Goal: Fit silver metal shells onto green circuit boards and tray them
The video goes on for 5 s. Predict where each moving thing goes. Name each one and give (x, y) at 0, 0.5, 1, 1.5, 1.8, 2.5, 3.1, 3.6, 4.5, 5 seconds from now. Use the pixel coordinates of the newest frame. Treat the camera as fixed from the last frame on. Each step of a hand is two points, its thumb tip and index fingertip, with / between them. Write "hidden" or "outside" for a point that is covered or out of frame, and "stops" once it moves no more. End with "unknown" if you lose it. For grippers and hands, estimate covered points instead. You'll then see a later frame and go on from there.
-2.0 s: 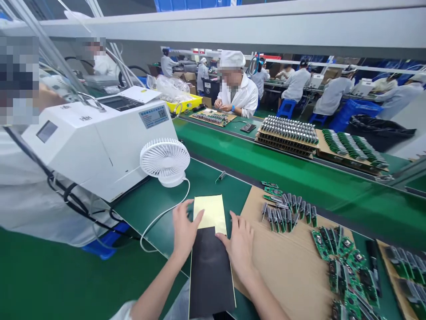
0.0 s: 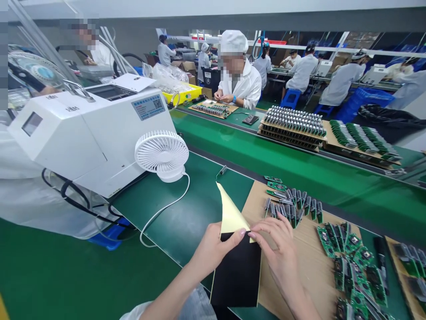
yellow backing sheet with black adhesive strips: (238, 251) (236, 258) (223, 232) stops
small black adhesive strip: (248, 233) (258, 228) (286, 248) (303, 254) (303, 258) outside (353, 294) (333, 280) (321, 269) (320, 267)
green circuit board with silver shell: hidden hidden hidden hidden hidden (352, 304) (328, 274) (325, 266) (322, 266) (320, 265)
left hand: (246, 229)/(246, 237) (243, 221)/(244, 228) (279, 246)/(274, 247) (299, 256)/(287, 240) (299, 257)/(295, 263) (356, 309)/(335, 284) (345, 278)/(323, 250) (353, 296)/(317, 234) (342, 278)/(316, 233) (339, 273)/(316, 233)
right hand: (252, 231)/(252, 235) (267, 231)/(266, 235) (292, 252)/(288, 254) (314, 260)/(310, 261) (318, 262)/(321, 255) outside (368, 301)/(361, 304) (341, 278)/(338, 292) (334, 271)/(329, 283) (329, 269)/(327, 280)

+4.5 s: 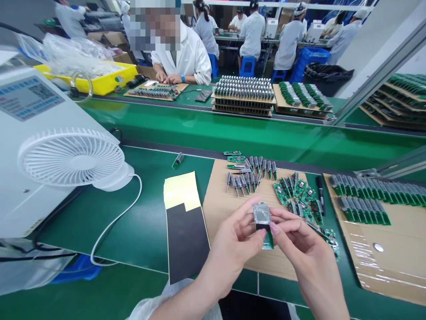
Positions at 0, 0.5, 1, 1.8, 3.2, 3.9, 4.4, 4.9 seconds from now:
green circuit board with silver shell: (264, 225) (262, 224) (262, 224) (260, 223) (258, 218) (259, 216) (260, 219) (260, 220)
left hand: (275, 230)/(261, 196) (273, 227)/(260, 196) (275, 225)/(260, 197) (273, 223)/(260, 197) (269, 222)/(256, 196) (279, 233)/(257, 193) (275, 228)/(257, 193) (272, 224)/(258, 194)

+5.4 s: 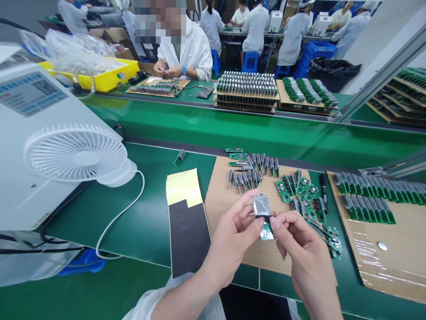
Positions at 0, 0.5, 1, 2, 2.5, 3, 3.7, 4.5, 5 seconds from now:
small black adhesive strip: (264, 219) (265, 219) (266, 220) (262, 199) (261, 192) (260, 193) (261, 194) stops
green circuit board with silver shell: (263, 216) (264, 216) (264, 217) (266, 201) (260, 190) (259, 191) stops
left hand: (274, 218)/(262, 190) (276, 221)/(263, 191) (276, 221)/(261, 195) (267, 197)/(269, 190) (258, 196)/(258, 175) (261, 194)/(258, 173) (262, 194)/(258, 173) (265, 198)/(263, 178) (264, 197)/(260, 177)
right hand: (272, 219)/(271, 228) (275, 221)/(274, 229) (272, 224)/(277, 229) (268, 208)/(270, 224) (264, 198)/(263, 213) (260, 200)/(258, 214) (272, 193)/(269, 200) (265, 198)/(264, 205) (263, 196)/(261, 205)

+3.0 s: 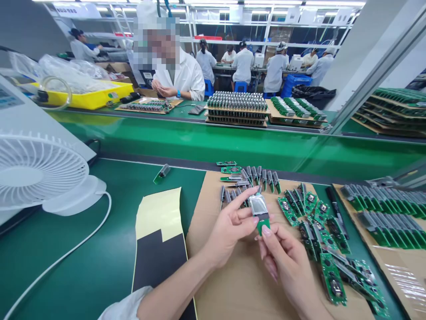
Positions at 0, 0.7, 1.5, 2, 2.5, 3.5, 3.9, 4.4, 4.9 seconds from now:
small black adhesive strip: (262, 217) (263, 218) (265, 225) (263, 222) (263, 220) (264, 220) (263, 225) stops
green circuit board with silver shell: (261, 214) (262, 216) (264, 221) (263, 219) (263, 217) (264, 218) (264, 224) stops
left hand: (263, 219)/(257, 189) (265, 218)/(257, 189) (269, 224)/(264, 196) (267, 222)/(260, 195) (271, 224)/(260, 193) (261, 222)/(261, 194) (262, 228)/(267, 203) (262, 226)/(264, 202) (262, 226)/(263, 205)
right hand: (263, 228)/(262, 248) (279, 216)/(274, 226) (269, 223)/(268, 234) (267, 220)/(265, 233) (266, 221)/(265, 230) (268, 224)/(264, 224) (268, 225)/(267, 233) (269, 223)/(267, 233) (266, 228)/(264, 235)

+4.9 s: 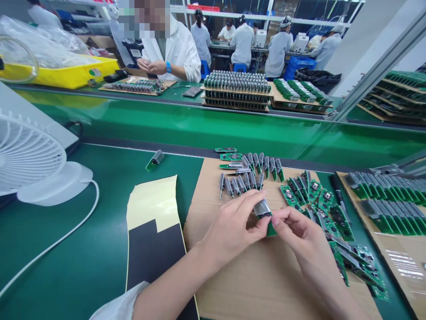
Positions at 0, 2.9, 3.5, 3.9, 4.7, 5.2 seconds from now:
yellow backing sheet with black adhesive strips: (156, 239) (131, 299) (260, 281) (263, 253) (256, 252) (252, 252)
green circuit board with silver shell: (265, 214) (160, 160) stops
left hand: (265, 215)/(266, 193) (129, 272)/(106, 254) (239, 204)/(241, 190) (262, 215)/(250, 195) (254, 211)/(241, 210) (255, 215)/(244, 210)
right hand: (270, 217)/(267, 224) (243, 246)/(235, 244) (305, 239)/(305, 234) (273, 220)/(269, 214) (269, 222)/(269, 226) (267, 223)/(266, 225)

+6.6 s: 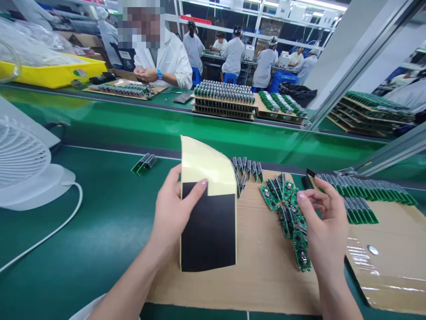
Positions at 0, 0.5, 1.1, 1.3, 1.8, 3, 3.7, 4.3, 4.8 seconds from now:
yellow backing sheet with black adhesive strips: (208, 209) (196, 216) stops
small black adhesive strip: (312, 175) (292, 188) (266, 205) (257, 211) (245, 213) (247, 183) (244, 185) (248, 185) (250, 182)
green circuit board with silver shell: hidden (282, 216) (235, 210) (236, 212) (238, 207) (236, 211) (234, 216) (238, 207) (238, 204)
left hand: (207, 179)/(196, 166) (239, 208)/(242, 203) (235, 200)/(246, 194) (238, 203)/(238, 189) (249, 221)/(237, 186) (238, 209)/(237, 201) (239, 207)/(232, 210) (244, 212)/(239, 187) (245, 212)/(239, 186)
right hand: (298, 195)/(312, 180) (282, 211)/(284, 191) (247, 222)/(253, 194) (264, 211)/(267, 214) (251, 211)/(253, 215) (242, 217)/(252, 190) (241, 221)/(251, 191) (250, 214)/(256, 189) (251, 211)/(259, 187)

